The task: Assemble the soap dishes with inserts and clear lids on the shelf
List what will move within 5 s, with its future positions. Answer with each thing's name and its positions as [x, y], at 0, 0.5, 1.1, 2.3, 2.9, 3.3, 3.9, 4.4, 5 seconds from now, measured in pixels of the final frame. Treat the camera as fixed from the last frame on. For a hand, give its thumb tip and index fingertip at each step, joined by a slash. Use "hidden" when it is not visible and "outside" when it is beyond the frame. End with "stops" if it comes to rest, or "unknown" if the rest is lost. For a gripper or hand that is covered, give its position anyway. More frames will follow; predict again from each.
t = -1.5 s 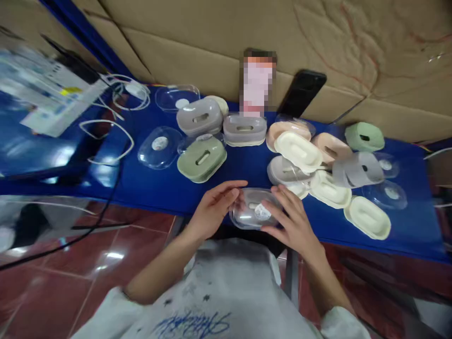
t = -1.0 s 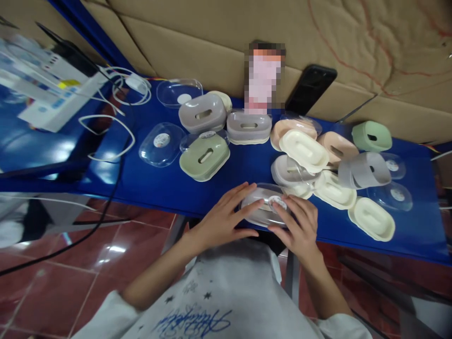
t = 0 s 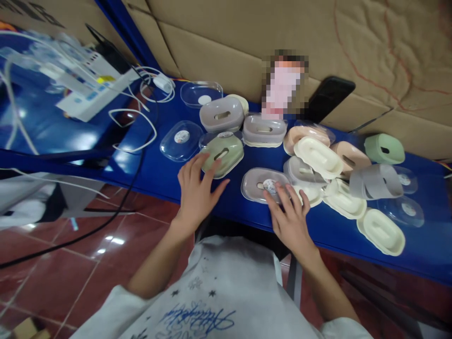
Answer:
green slotted insert: [222, 153] [223, 150] [215, 164] [196, 186] [194, 180] [196, 180] [218, 156] stops
cream soap dish base: [227, 169] [233, 173] [201, 189] hidden hidden hidden hidden hidden hidden
clear lid with sticker: [215, 137] [215, 137] [215, 137] [209, 144] [191, 177] [195, 177] [220, 153] stops
clear lid with sticker: [181, 141] [181, 141] [181, 141] [181, 141] [181, 141] [181, 141] [173, 153] [201, 172] [265, 204]
left hand: [226, 181]/[223, 165] [212, 166]/[214, 160] [200, 205]/[189, 200] [195, 201]/[188, 175] [198, 200]/[187, 170] [194, 199]/[186, 175] [172, 172]/[167, 158] [182, 193]/[183, 170] [244, 222]/[257, 205]
right hand: [275, 209]/[262, 194] [241, 219]/[229, 211] [231, 202]/[218, 186] [230, 151]/[225, 154] [205, 196]/[198, 169] [214, 199]/[193, 181] [225, 202]/[203, 186] [249, 216]/[239, 197] [269, 226]/[285, 210]

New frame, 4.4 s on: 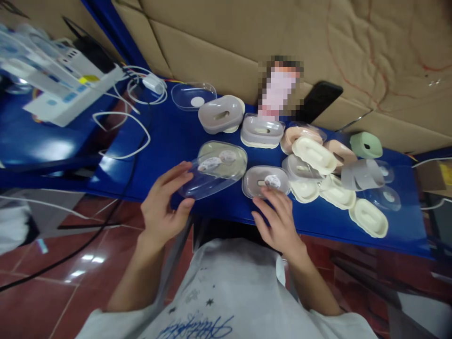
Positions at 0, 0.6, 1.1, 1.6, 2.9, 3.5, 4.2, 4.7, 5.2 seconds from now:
grey soap dish with clear lid: [266, 182] [266, 182] [266, 182] [267, 181] [257, 167] stops
clear lid with sticker: [208, 175] [273, 202] [207, 144] [205, 135] stops
grey slotted insert: [299, 168] [299, 168] [299, 168] [301, 169] [274, 205] [268, 208] [236, 207] [200, 193] [179, 176]
clear lid with sticker: hidden hidden hidden hidden [306, 178] [269, 207] [236, 205] [201, 193] [181, 174]
left hand: [193, 198]/[192, 174] [255, 220]/[268, 203] [202, 165]/[200, 146] [265, 204]/[279, 205] [263, 220]/[271, 212] [258, 221]/[273, 201] [226, 222]/[230, 198] [196, 212]/[186, 188] [184, 196]/[163, 171]
right hand: [256, 214]/[249, 197] [275, 222]/[293, 204] [298, 205]/[299, 192] [309, 201]/[307, 183] [299, 187]/[311, 175] [275, 229]/[266, 214] [245, 224]/[229, 215] [244, 188]/[226, 177] [232, 122]/[218, 112]

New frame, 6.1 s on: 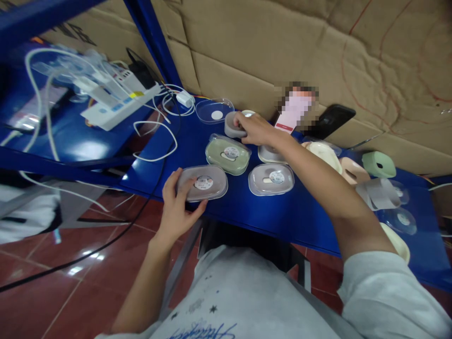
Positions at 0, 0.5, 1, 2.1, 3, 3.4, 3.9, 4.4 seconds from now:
clear lid with sticker: [226, 139] [226, 139] [226, 139] [226, 139] [298, 174] [302, 201] [298, 203] [309, 184]
grey slotted insert: [201, 184] [206, 173] stops
clear lid with sticker: [203, 183] [208, 171] stops
grey slotted insert: [239, 124] [310, 206] [312, 201] [302, 204] [304, 204] [298, 204] [295, 204] [306, 186]
cream soap dish base: [249, 114] [314, 174] [298, 213] hidden hidden hidden hidden hidden
cream soap dish base: [360, 212] [360, 212] [360, 212] [360, 212] [360, 212] [360, 212] [360, 212] [347, 219]
left hand: [206, 200]/[196, 179] [234, 218]/[242, 209] [297, 238]/[304, 225] [288, 219]/[292, 211] [287, 188]/[297, 170] [296, 220]/[305, 207] [286, 217]/[299, 210] [312, 233]/[326, 223]
right hand: [245, 140]/[235, 126] [307, 222]/[307, 220] [315, 219]/[313, 206] [303, 224]/[295, 209] [314, 225]/[345, 207] [310, 219]/[313, 200] [306, 224]/[309, 207] [347, 240]/[350, 222]

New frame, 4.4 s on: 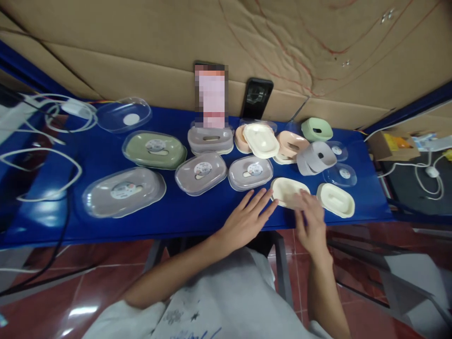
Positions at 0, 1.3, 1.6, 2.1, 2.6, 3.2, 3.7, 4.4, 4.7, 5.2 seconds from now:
grey slotted insert: [321, 155] [234, 204] [229, 208] [236, 206] [236, 206] [232, 211] [243, 212] [270, 193] stops
clear lid with sticker: [340, 175] [340, 175] [340, 175] [342, 175] [317, 205] [234, 209] [244, 211] [273, 191] stops
cream soap dish base: [335, 200] [335, 200] [335, 200] [335, 200] [335, 200] [335, 200] [335, 200] [258, 229] [225, 218] [227, 210]
grey slotted insert: [306, 161] [306, 161] [306, 161] [306, 161] [306, 161] [306, 161] [306, 161] [306, 161] [306, 161] [318, 184]
left hand: [265, 217]/[275, 203] [222, 227]/[227, 208] [217, 228]/[223, 210] [223, 223]/[230, 206] [222, 223]/[229, 204] [221, 227]/[223, 201] [233, 230]/[233, 206] [226, 220]/[252, 207] [210, 239]/[215, 224] [217, 226]/[218, 217]
right hand: [297, 212]/[294, 195] [232, 228]/[216, 222] [308, 202]/[304, 188] [340, 187]/[345, 170] [320, 215]/[329, 196] [245, 228]/[239, 217] [289, 217]/[299, 202] [254, 250]/[246, 244] [258, 228]/[248, 219] [317, 204]/[319, 194]

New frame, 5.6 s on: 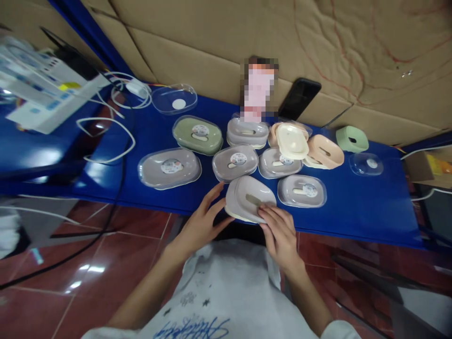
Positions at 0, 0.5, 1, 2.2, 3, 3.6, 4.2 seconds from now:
grey slotted insert: [251, 199] [246, 202] [254, 198] [269, 198] [264, 204] [275, 186] [278, 189]
clear lid with sticker: [174, 99] [174, 99] hidden [268, 192] [264, 202] [276, 184] [281, 187]
cream soap dish base: [292, 142] [292, 142] [292, 142] [292, 142] [292, 142] [290, 222] [222, 206]
right hand: [264, 225]/[256, 212] [254, 222]/[245, 212] [271, 216]/[268, 199] [274, 212]/[278, 197] [304, 169]/[303, 154] [303, 258]/[294, 251] [329, 153]/[325, 151]

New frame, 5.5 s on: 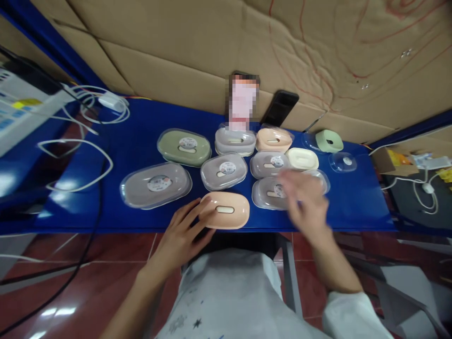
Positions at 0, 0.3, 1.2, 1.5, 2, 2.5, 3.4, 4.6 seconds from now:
peach slotted insert: [225, 210] [226, 210] [224, 208] [227, 207] [227, 205] [226, 206] [163, 116] [168, 122]
clear lid with sticker: [275, 137] [274, 136] [226, 206] [228, 205] [229, 203] [228, 204] [163, 108] [168, 115]
grey soap dish with clear lid: [235, 140] [235, 140] [235, 140] [235, 140] [235, 140] [235, 140] [232, 139] [227, 215]
left hand: [209, 226]/[216, 212] [211, 225]/[219, 212] [212, 226]/[212, 205] [215, 225]/[216, 205] [217, 223]/[216, 203] [215, 225]/[214, 205] [162, 121]/[140, 104] [226, 235]/[211, 200]
right hand: [277, 189]/[269, 176] [283, 144]/[285, 129] [240, 225]/[234, 210] [247, 222]/[237, 209] [242, 219]/[244, 198] [244, 220]/[235, 210] [242, 153]/[234, 142] [237, 232]/[235, 220]

